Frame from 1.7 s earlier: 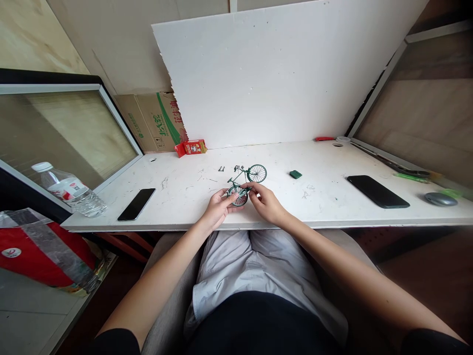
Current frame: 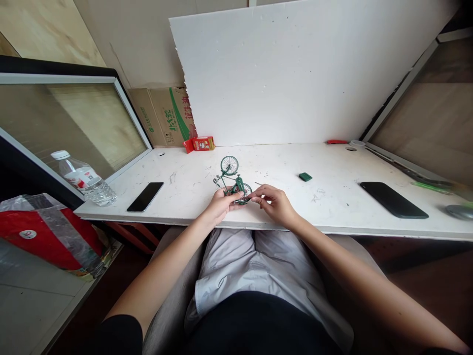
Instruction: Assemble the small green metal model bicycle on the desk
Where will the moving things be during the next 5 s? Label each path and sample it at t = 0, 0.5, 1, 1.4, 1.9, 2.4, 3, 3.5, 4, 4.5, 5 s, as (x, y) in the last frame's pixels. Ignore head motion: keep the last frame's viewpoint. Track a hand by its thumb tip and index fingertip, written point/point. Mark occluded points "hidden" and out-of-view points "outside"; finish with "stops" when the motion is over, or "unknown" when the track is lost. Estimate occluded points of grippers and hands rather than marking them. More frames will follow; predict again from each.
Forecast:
right hand: (253, 198)/(249, 198) (252, 198)/(252, 201) (252, 198)/(252, 200) (251, 200)/(249, 202) (253, 201)/(247, 200) (257, 203)/(249, 197) (260, 203)/(251, 194) (260, 204)/(252, 196) (259, 204)/(250, 197) (261, 198)/(253, 197) (257, 202)/(256, 205)

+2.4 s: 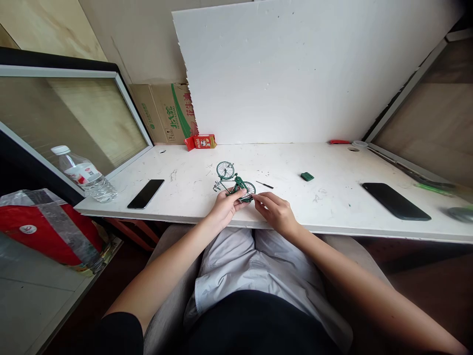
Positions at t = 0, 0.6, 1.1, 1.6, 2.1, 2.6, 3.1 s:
green model bicycle: (234, 182) (234, 181) (235, 181) (235, 182) (234, 183) (236, 185) (241, 191)
left hand: (247, 190)/(242, 189) (249, 192)/(243, 187) (249, 191)/(242, 183) (250, 190)/(241, 183) (250, 193)/(246, 186) (253, 196)/(247, 190) (259, 199)/(249, 191)
right hand: (259, 202)/(251, 196) (261, 202)/(253, 192) (262, 203)/(253, 195) (261, 202)/(252, 195) (262, 197)/(254, 196) (258, 201)/(258, 204) (256, 200)/(268, 208)

